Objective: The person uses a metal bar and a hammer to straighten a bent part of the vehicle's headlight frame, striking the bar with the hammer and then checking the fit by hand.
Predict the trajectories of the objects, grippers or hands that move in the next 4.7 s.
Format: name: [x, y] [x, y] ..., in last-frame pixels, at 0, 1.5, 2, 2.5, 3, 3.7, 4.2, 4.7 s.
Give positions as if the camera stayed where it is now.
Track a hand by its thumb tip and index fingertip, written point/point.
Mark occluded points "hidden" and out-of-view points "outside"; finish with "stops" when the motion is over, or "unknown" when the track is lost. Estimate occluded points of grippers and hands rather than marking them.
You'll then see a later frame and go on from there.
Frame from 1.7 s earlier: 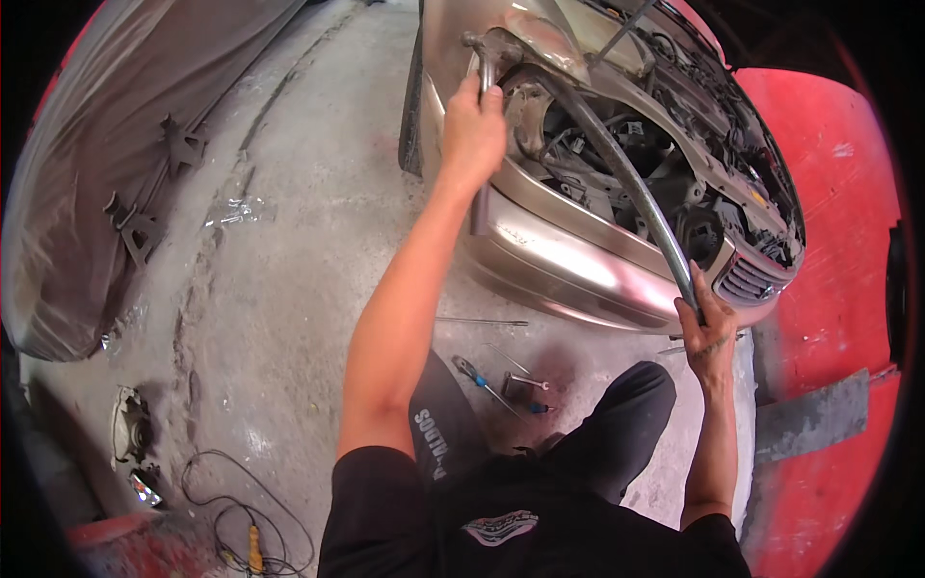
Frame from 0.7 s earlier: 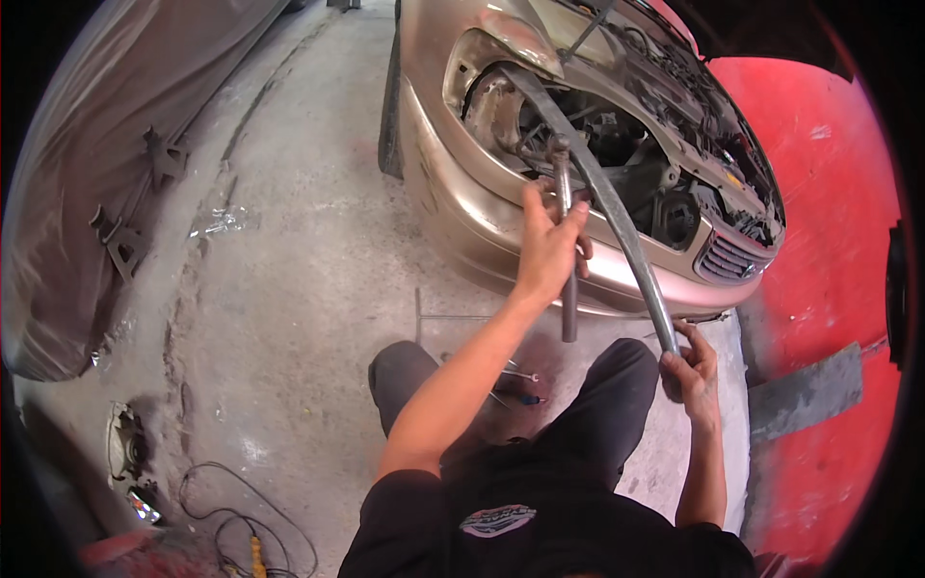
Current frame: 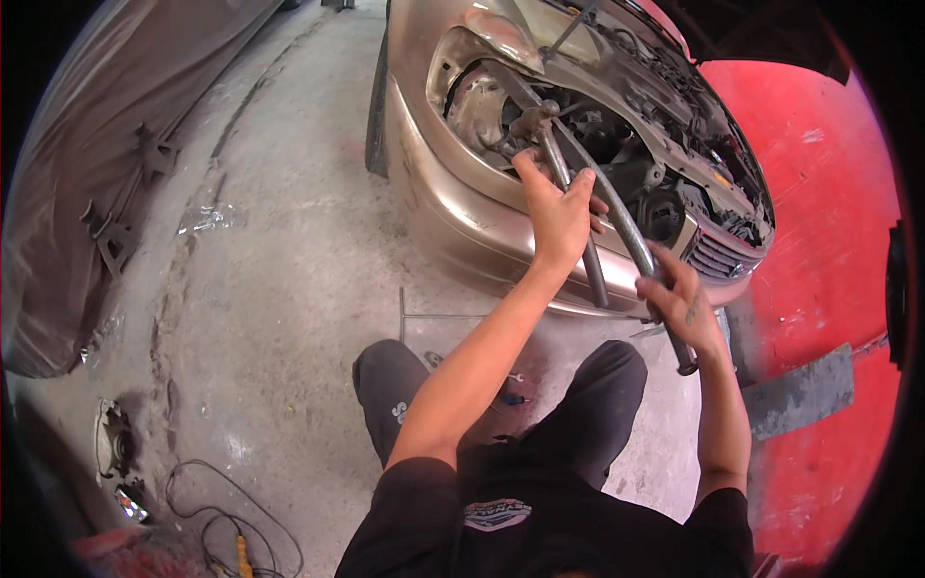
ball-peen hammer: [564, 176] [430, 99] [441, 74] [394, 71] [442, 74] [406, 70] [435, 75] [432, 67]
long curved metal bar: [607, 198] [613, 163] [602, 164] [615, 165] [616, 165] [616, 165] [615, 165] [591, 163]
left hand: [589, 171]/[554, 154] [426, 98]/[440, 102] [431, 76]/[437, 73] [406, 73]/[412, 69] [430, 72]/[435, 76] [413, 67]/[417, 66] [431, 77]/[432, 76] [423, 65]/[425, 70]
right hand: [641, 286]/[640, 256] [635, 221]/[637, 188] [634, 223]/[634, 187] [642, 229]/[644, 190] [645, 229]/[645, 188] [646, 229]/[644, 186] [644, 230]/[643, 188] [635, 234]/[632, 194]

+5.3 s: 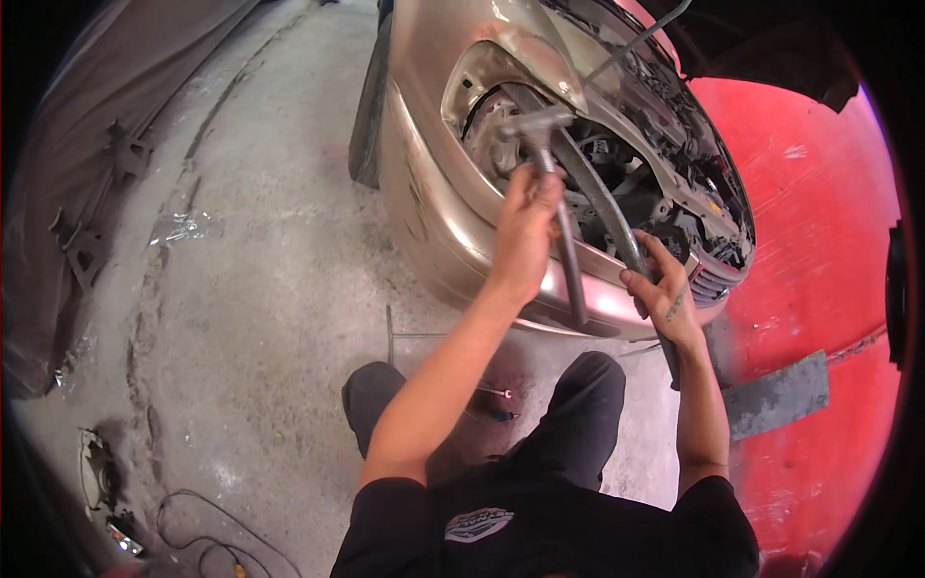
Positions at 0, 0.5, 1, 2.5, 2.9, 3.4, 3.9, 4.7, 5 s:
ball-peen hammer: [552, 188] [586, 186] [589, 211] [647, 292] [638, 289] [654, 289] [723, 287] [682, 329] [653, 354]
long curved metal bar: [610, 214] [600, 194] [579, 202] [596, 215] [585, 217] [605, 254] [586, 257] [610, 267] [604, 277]
left hand: [546, 176]/[552, 166] [585, 182]/[591, 173] [556, 155]/[573, 159] [541, 158]/[556, 157] [579, 198]/[590, 202] [558, 192]/[580, 204] [549, 181]/[567, 189] [560, 189]/[574, 210] [561, 203]/[570, 215]
right hand: [627, 277]/[628, 238] [597, 256]/[605, 199] [616, 280]/[616, 226] [666, 338]/[670, 301] [663, 343]/[666, 299] [677, 359]/[659, 313] [717, 356]/[707, 320] [674, 370]/[674, 356] [662, 393]/[664, 370]

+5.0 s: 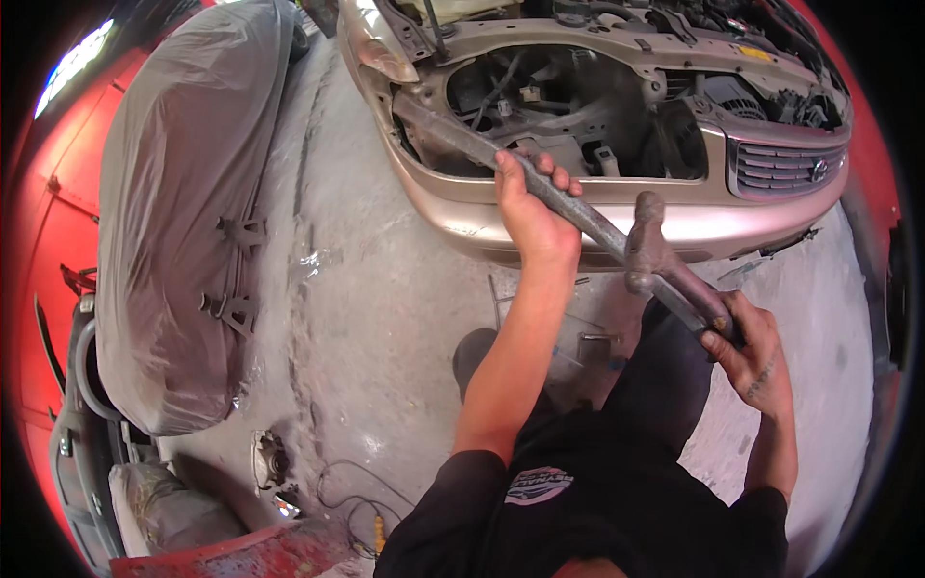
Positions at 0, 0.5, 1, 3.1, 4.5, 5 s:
ball-peen hammer: [687, 286] [690, 310] [628, 340] [646, 272] [518, 180] [628, 136]
long curved metal bar: [571, 210] [562, 232] [523, 262] [503, 272] [506, 286] [492, 285]
left hand: [497, 153]/[524, 156] [521, 188]/[530, 171] [506, 197]/[471, 178] [521, 279]/[526, 278] [544, 295]/[518, 268] [527, 305]/[510, 273]
right hand: [703, 341]/[707, 308] [680, 382]/[679, 353] [612, 426]/[617, 379] [624, 340]/[631, 308] [523, 202]/[505, 189] [614, 157]/[583, 159]

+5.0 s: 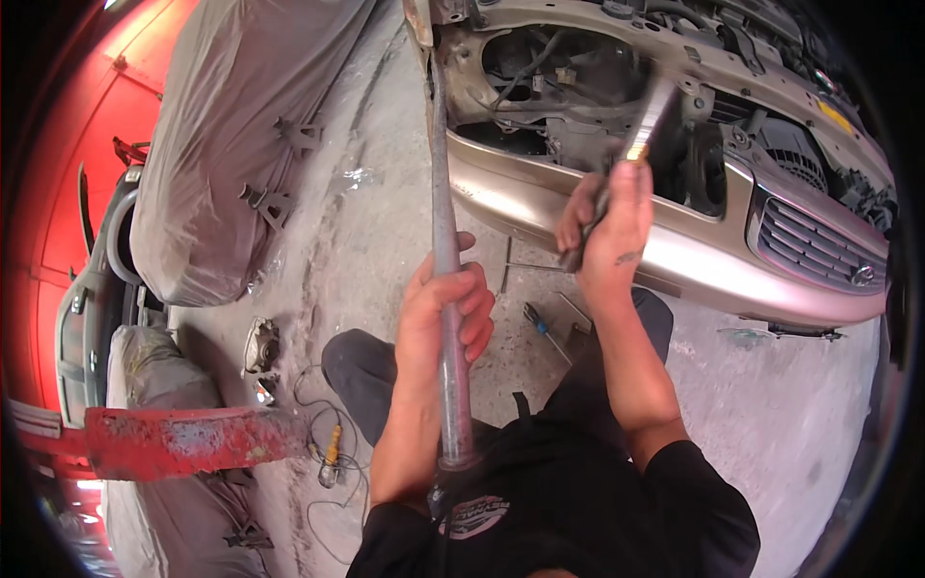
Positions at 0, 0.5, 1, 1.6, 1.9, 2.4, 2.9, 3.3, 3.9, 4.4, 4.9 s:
ball-peen hammer: [642, 142] [549, 148] [622, 166] [520, 172] [518, 157] [469, 168] [564, 168] [510, 179] [486, 206] [612, 172] [569, 167]
left hand: [464, 274]/[473, 240] [461, 266]/[469, 235] [448, 266]/[460, 233] [452, 271]/[458, 242] [449, 274]/[457, 241] [446, 270]/[456, 240] [473, 272]/[473, 247] [476, 277]/[477, 250] [465, 284]/[467, 255] [461, 284]/[468, 253] [448, 279]/[457, 248]
right hand: [615, 159]/[588, 152] [534, 166]/[509, 173] [575, 180]/[548, 180] [518, 198]/[498, 211] [525, 175]/[506, 190] [482, 194]/[479, 214] [559, 192]/[540, 207] [503, 206]/[496, 221] [494, 211]/[488, 225] [598, 197]/[571, 202] [541, 194]/[528, 201]

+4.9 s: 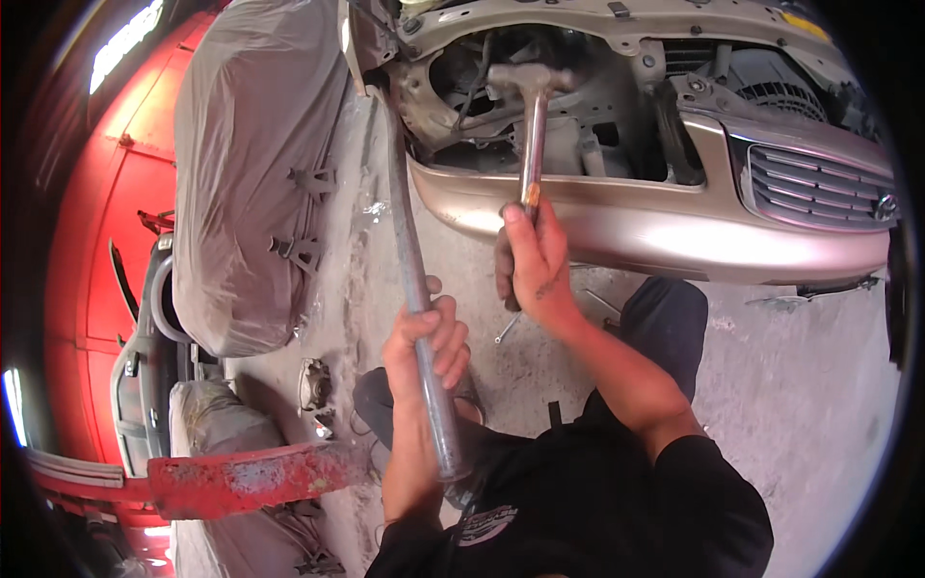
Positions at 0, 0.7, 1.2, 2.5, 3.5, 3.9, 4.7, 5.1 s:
ball-peen hammer: [532, 173] [538, 207] [630, 215] [526, 211] [488, 220] [539, 217] [513, 237] [530, 223]
left hand: [428, 312]/[437, 281] [422, 331]/[434, 298] [415, 325]/[430, 293] [395, 321]/[413, 285] [407, 335]/[420, 302] [401, 335]/[416, 304] [415, 348]/[423, 319] [403, 329]/[414, 303]
right hand: [507, 210]/[501, 218] [514, 241]/[509, 256] [553, 232]/[536, 240] [482, 230]/[477, 242] [473, 260]/[474, 271] [524, 257]/[516, 269] [500, 276]/[499, 286] [513, 264]/[511, 273]

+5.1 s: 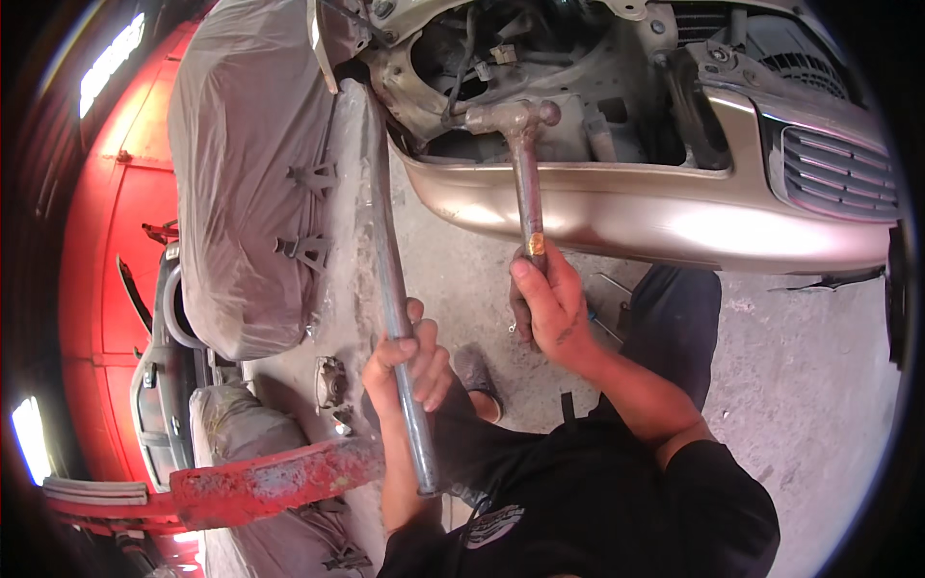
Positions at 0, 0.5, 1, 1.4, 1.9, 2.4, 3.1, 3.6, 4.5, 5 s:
ball-peen hammer: [532, 217] [444, 212] [528, 210] [552, 186] [607, 249] [627, 251] [619, 205] [547, 263] [650, 238] [679, 237]
long curved metal bar: [392, 286] [378, 286] [406, 283] [462, 265] [541, 229] [538, 177] [508, 131] [476, 149] [552, 126] [555, 130]
left hand: [402, 342]/[413, 312] [386, 348]/[397, 315] [417, 331]/[427, 300] [503, 304]/[498, 287] [574, 267]/[579, 252] [556, 178]/[578, 168] [492, 143]/[526, 126] [459, 161]/[489, 146] [586, 173]/[590, 131] [579, 185]/[589, 162]
right hand: [517, 264]/[515, 273] [442, 259]/[449, 262] [493, 232]/[500, 227] [538, 245]/[545, 249] [619, 351]/[612, 291] [677, 325]/[670, 279] [629, 317]/[644, 261] [539, 368]/[547, 323] [659, 317]/[675, 279] [671, 322]/[690, 292]

